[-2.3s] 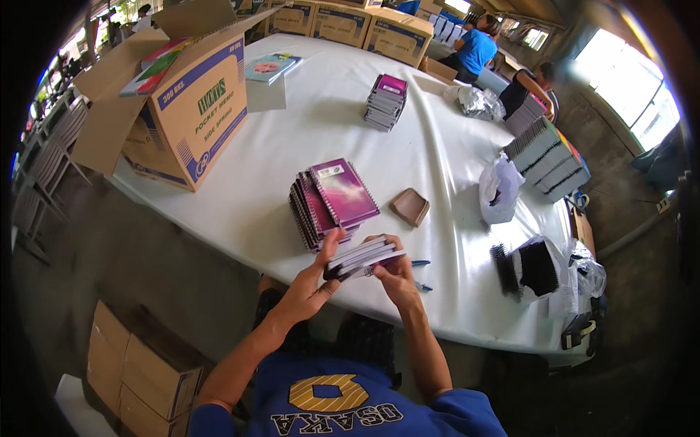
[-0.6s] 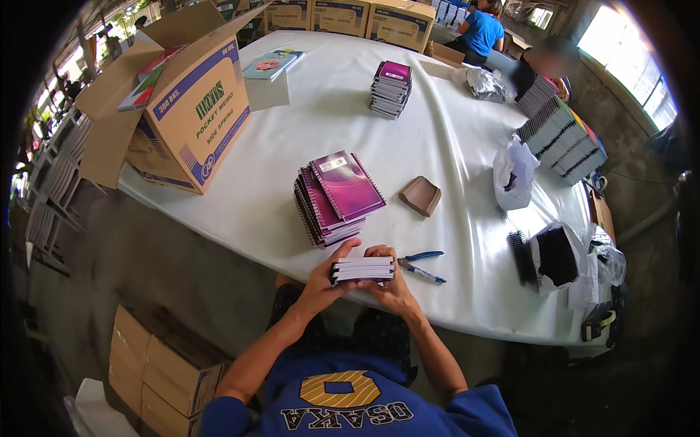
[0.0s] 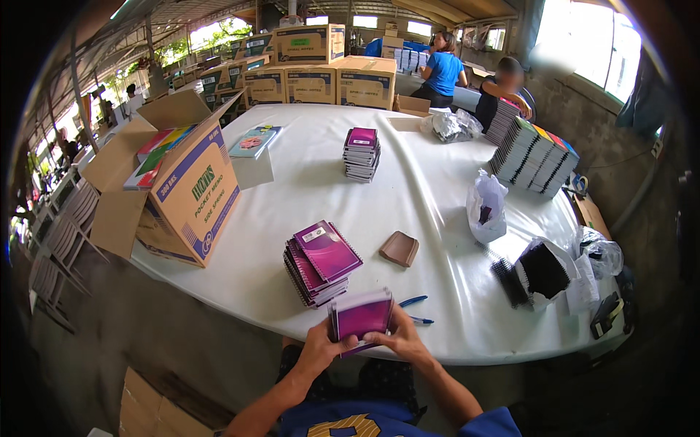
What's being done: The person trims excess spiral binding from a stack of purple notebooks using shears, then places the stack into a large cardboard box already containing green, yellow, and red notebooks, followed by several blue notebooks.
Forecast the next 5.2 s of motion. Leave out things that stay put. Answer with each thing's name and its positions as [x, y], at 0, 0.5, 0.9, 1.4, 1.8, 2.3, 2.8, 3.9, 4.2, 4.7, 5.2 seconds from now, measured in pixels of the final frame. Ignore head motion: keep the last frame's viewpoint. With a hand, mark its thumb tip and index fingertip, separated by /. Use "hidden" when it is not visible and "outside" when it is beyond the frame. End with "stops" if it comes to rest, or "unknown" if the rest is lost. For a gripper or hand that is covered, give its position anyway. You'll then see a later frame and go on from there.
small bunch of purple spiral notebooks: [361, 318] [378, 253] [366, 287] [364, 190] [364, 126] [365, 136] stops
stack of purple spiral notebooks: [322, 260] [322, 260] [322, 260] [322, 260] [322, 260] [322, 260] [322, 260] [357, 180] stops
left hand: [357, 336]/[348, 313] [374, 280]/[354, 229] [319, 320]/[311, 234] [343, 191]/[349, 182] [355, 125]/[356, 124] [352, 134]/[352, 140] [302, 151]/[302, 157] [341, 169]/[345, 183] [334, 154]/[340, 171] [348, 141]/[365, 152] [345, 129]/[350, 147]
right hand: [362, 334]/[368, 303] [366, 287]/[364, 254] [391, 297]/[395, 265] [384, 159]/[371, 166] [375, 117]/[376, 120] [381, 127]/[381, 140] [393, 174]/[383, 188] [375, 175]/[371, 194] [392, 163]/[389, 184] [397, 147]/[383, 161] [398, 181]/[400, 176]

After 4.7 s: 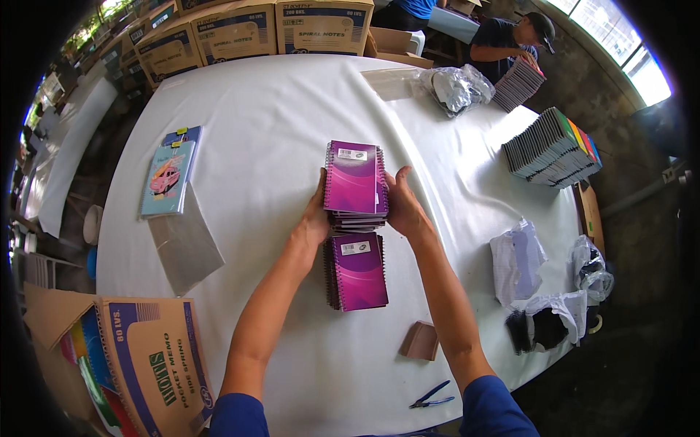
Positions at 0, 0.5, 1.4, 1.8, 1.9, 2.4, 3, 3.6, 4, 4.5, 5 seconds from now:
left hand: [319, 171]/[346, 176] [313, 159]/[320, 166] outside outside/[117, 430] [143, 432]/[118, 418] [139, 436]/[116, 421] [125, 428]/[98, 424] unknown
right hand: [400, 167]/[371, 175] [414, 249]/[411, 230] [436, 350]/[440, 329] outside [112, 417]/[98, 414] [126, 406]/[107, 394] [114, 406]/[96, 405] [121, 418]/[112, 406] [128, 426]/[120, 403] [125, 428]/[121, 401] [102, 340]/[109, 331]

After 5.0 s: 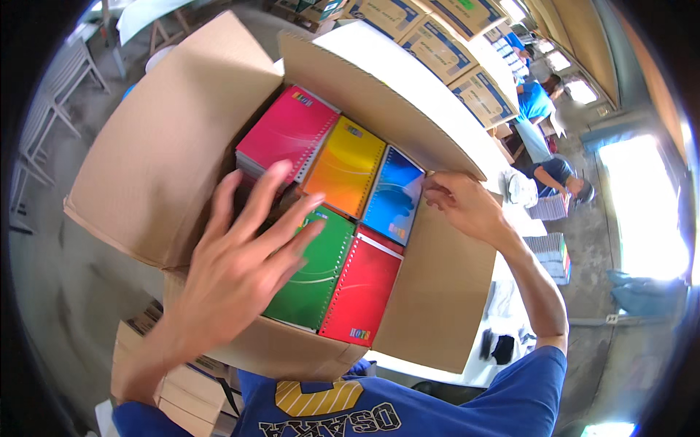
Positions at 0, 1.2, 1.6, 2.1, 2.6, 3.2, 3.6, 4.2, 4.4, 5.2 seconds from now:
stack of blue notebooks: [394, 196] [367, 178] [352, 179] [350, 177] [344, 175] [341, 175] [341, 175] [351, 178] stops
left hand: [290, 259]/[299, 222] [367, 182]/[366, 143] [358, 172]/[364, 141] [346, 163]/[352, 129] [344, 167]/[356, 136] [341, 168]/[354, 135] unknown
right hand: [425, 194]/[422, 191] [376, 139]/[358, 150] [368, 137]/[360, 150] [370, 130]/[357, 150] [353, 141]/[351, 161] [355, 140]/[347, 161] [357, 141]/[347, 160] [368, 143]/[355, 164] [368, 144]/[354, 165] [392, 134]/[360, 148]

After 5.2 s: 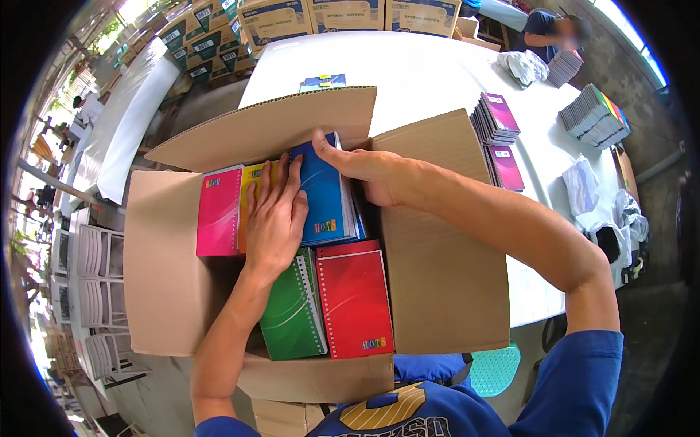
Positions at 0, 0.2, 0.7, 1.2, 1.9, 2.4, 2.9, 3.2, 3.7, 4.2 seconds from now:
stack of blue notebooks: [324, 191] [324, 190] [330, 185] [336, 164] [535, 253] [518, 248] [522, 253] stops
right hand: [311, 136]/[311, 163] [312, 139]/[313, 167] [308, 155]/[319, 176] [312, 150]/[340, 149] [556, 248]/[543, 244] [533, 247]/[514, 248] [565, 264]/[561, 266] [507, 229]/[490, 226] [343, 198]/[342, 177] [346, 203]/[349, 182]

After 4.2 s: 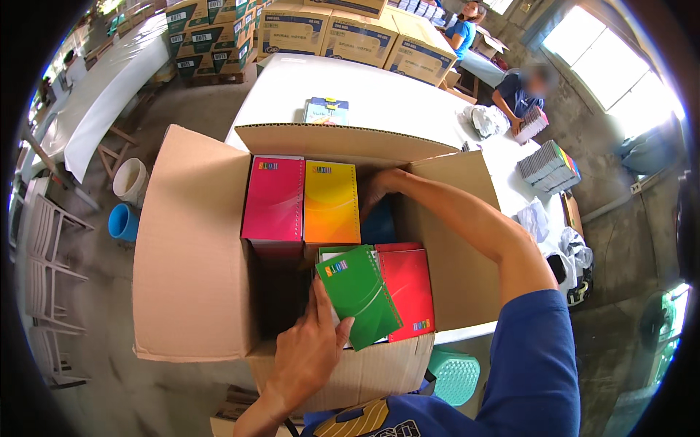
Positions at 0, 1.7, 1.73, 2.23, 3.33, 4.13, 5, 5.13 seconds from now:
thick stack of blue notebooks: [378, 224] [385, 220] [387, 220] [480, 176] [471, 315] [451, 322] [423, 304] [423, 304]
left hand: [347, 323]/[315, 278] [344, 330]/[314, 280] [344, 330]/[315, 280] [341, 331]/[309, 285] [461, 352]/[439, 321] [432, 323]/[426, 314] [416, 303]/[406, 287] [415, 305]/[404, 287]
right hand: [355, 218]/[352, 200] [387, 231]/[381, 208] [392, 232]/[386, 205] [521, 191]/[501, 132] [500, 310]/[478, 300] [473, 336]/[479, 309] [445, 314]/[440, 315] [450, 314]/[442, 314]

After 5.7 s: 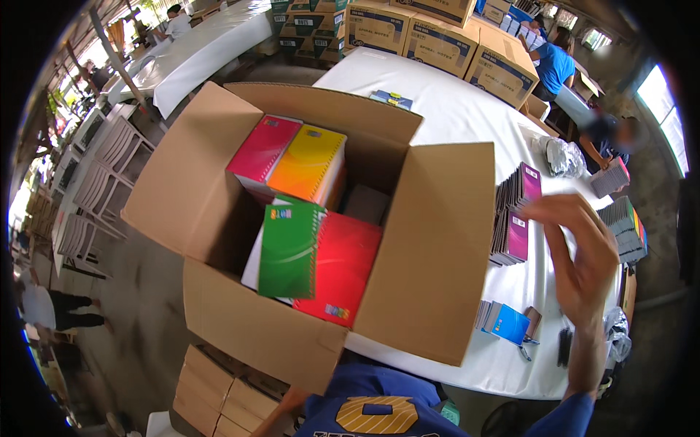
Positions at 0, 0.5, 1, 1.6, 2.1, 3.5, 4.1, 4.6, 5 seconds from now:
thin bunch of blue notebooks: [366, 204] [375, 222] [380, 234] [370, 170] [458, 354] hidden hidden hidden hidden
left hand: [329, 370]/[324, 348] [255, 363]/[266, 354] [253, 366]/[264, 369] [243, 345]/[269, 332] [391, 345]/[412, 347] [447, 322]/[468, 298] [474, 368]/[490, 355] [487, 380]/[502, 370] [492, 384]/[508, 376]
right hand: [552, 228]/[536, 211] [382, 201]/[378, 201] [378, 210]/[381, 207] [429, 171]/[429, 161] [489, 382]/[488, 370] [415, 425]/[424, 427] outside outside outside

